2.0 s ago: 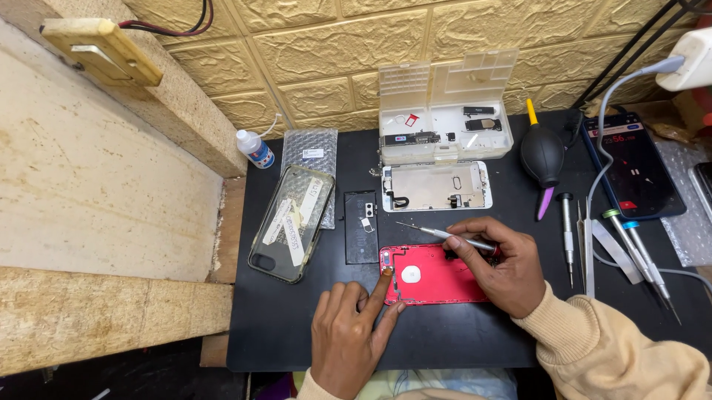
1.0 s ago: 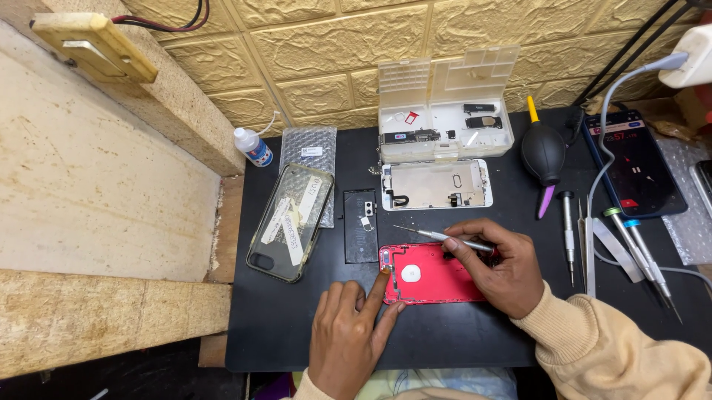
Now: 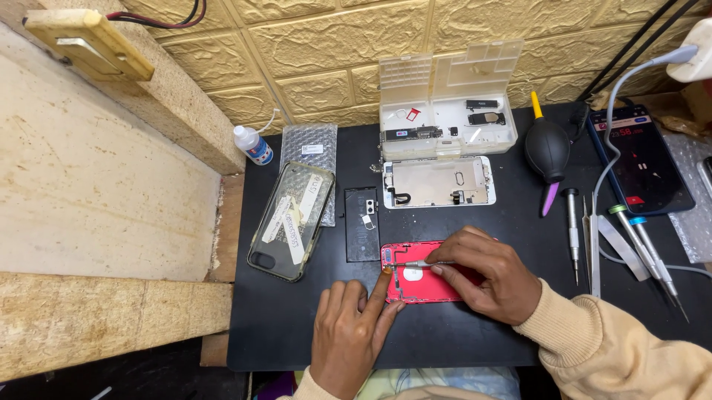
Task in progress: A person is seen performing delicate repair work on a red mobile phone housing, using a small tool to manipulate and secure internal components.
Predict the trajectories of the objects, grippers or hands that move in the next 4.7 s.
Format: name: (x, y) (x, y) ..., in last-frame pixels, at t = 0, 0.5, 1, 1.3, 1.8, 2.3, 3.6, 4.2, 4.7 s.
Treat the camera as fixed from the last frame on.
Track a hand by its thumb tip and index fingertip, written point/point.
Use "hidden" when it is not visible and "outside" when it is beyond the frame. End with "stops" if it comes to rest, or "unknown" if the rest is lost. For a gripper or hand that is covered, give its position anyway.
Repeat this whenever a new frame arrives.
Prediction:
right hand: (435, 268)/(426, 263) (428, 273)/(424, 254) (431, 266)/(426, 257) (431, 269)/(423, 249) (433, 266)/(426, 256) (431, 267)/(423, 255) (426, 266)/(426, 259) (423, 264)/(432, 259) (429, 265)/(432, 251)

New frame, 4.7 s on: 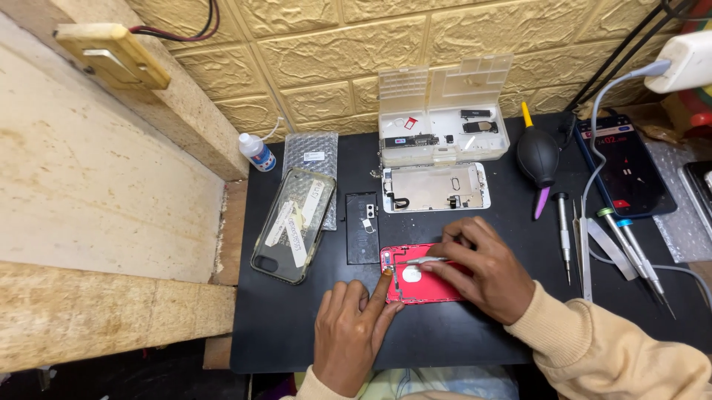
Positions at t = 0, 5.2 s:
right hand: (428, 266)/(430, 253) outside

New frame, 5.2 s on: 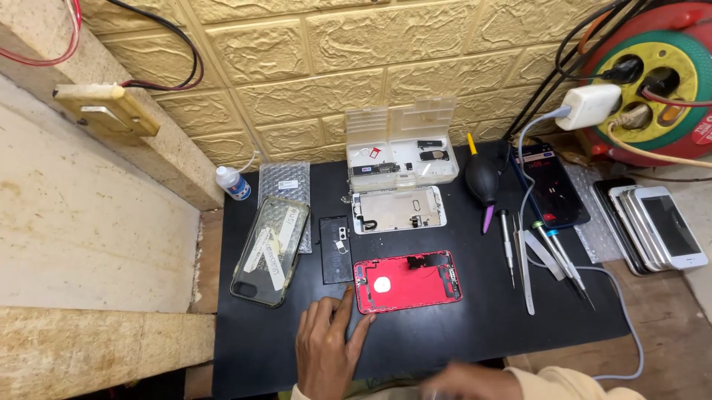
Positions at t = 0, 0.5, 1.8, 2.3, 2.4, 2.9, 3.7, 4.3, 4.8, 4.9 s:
silver precision screwdriver: hidden (473, 285) (497, 268) (489, 257) (482, 261) (450, 267) (448, 264) (451, 265) (463, 257) (477, 247)
left hand: (372, 315)/(352, 287) (371, 312)/(351, 287) (374, 305)/(355, 281) (367, 308)/(362, 301) (366, 308)/(362, 304) (366, 307)/(361, 301) (377, 310)/(365, 292) stops
right hand: outside (447, 306)/(486, 306) (482, 263)/(509, 289) (471, 259)/(467, 270) (464, 262)/(458, 267) (452, 272)/(428, 250) (450, 269)/(427, 250) (445, 266)/(428, 250) (446, 255)/(435, 245) (456, 244)/(446, 241)

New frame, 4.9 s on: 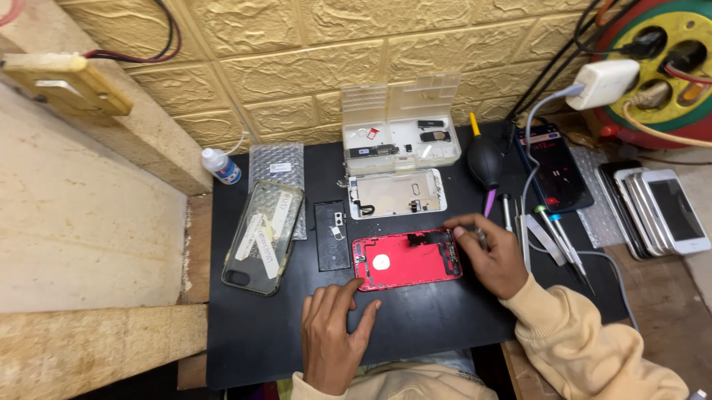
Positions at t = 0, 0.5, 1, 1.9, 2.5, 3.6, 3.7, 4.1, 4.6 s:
silver precision screwdriver: (479, 234) (492, 222) (490, 223) (490, 224) (452, 255) (446, 260) stops
left hand: (375, 300)/(364, 284) (377, 302)/(366, 284) (378, 301)/(366, 285) (378, 300)/(367, 283) (379, 299)/(368, 283) (424, 281)/(405, 247) stops
right hand: (457, 231)/(447, 227) (468, 221)/(463, 223) (464, 221)/(458, 225) (463, 222)/(457, 225) (446, 256)/(426, 240) (440, 259)/(420, 239) stops

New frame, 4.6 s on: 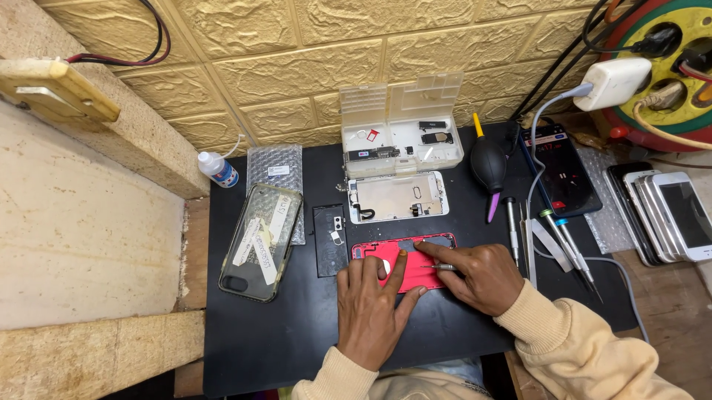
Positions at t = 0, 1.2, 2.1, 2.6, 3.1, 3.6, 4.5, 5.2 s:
silver precision screwdriver: (446, 267) (453, 264) (448, 267) (449, 263) (445, 262) (447, 263) (440, 243) (429, 240)
left hand: (425, 287)/(406, 250) (427, 283)/(404, 244) (429, 284)/(403, 245) (424, 309)/(395, 268) (369, 307)/(353, 285) stops
right hand: (441, 266)/(420, 242) (450, 264)/(432, 246) (448, 263)/(426, 242) (447, 263)/(427, 243) (444, 263)/(425, 243) (445, 264)/(423, 245) (450, 250)/(439, 242) (417, 241)/(417, 234)

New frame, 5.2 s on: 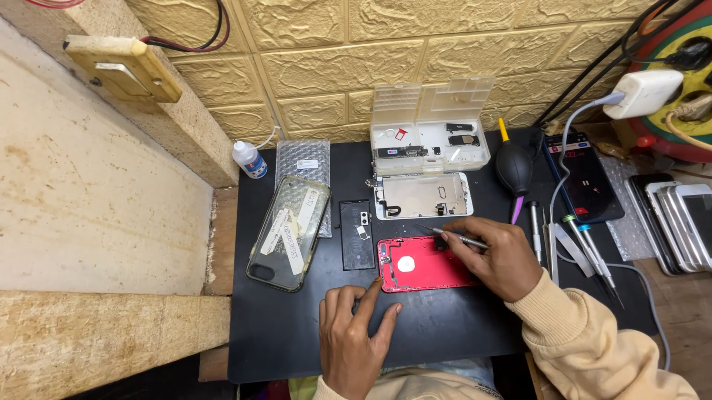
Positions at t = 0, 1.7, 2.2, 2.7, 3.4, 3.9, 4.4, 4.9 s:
silver precision screwdriver: (458, 238) (460, 237) (459, 237) (460, 237) (461, 236) (477, 228) (486, 224) (480, 213)
right hand: (446, 238)/(445, 232) (447, 236)/(447, 234) (448, 237)/(448, 235) (448, 236)/(447, 235) (450, 233)/(449, 234) (464, 223)/(465, 225) (476, 215)/(478, 223) (483, 219)/(480, 215)

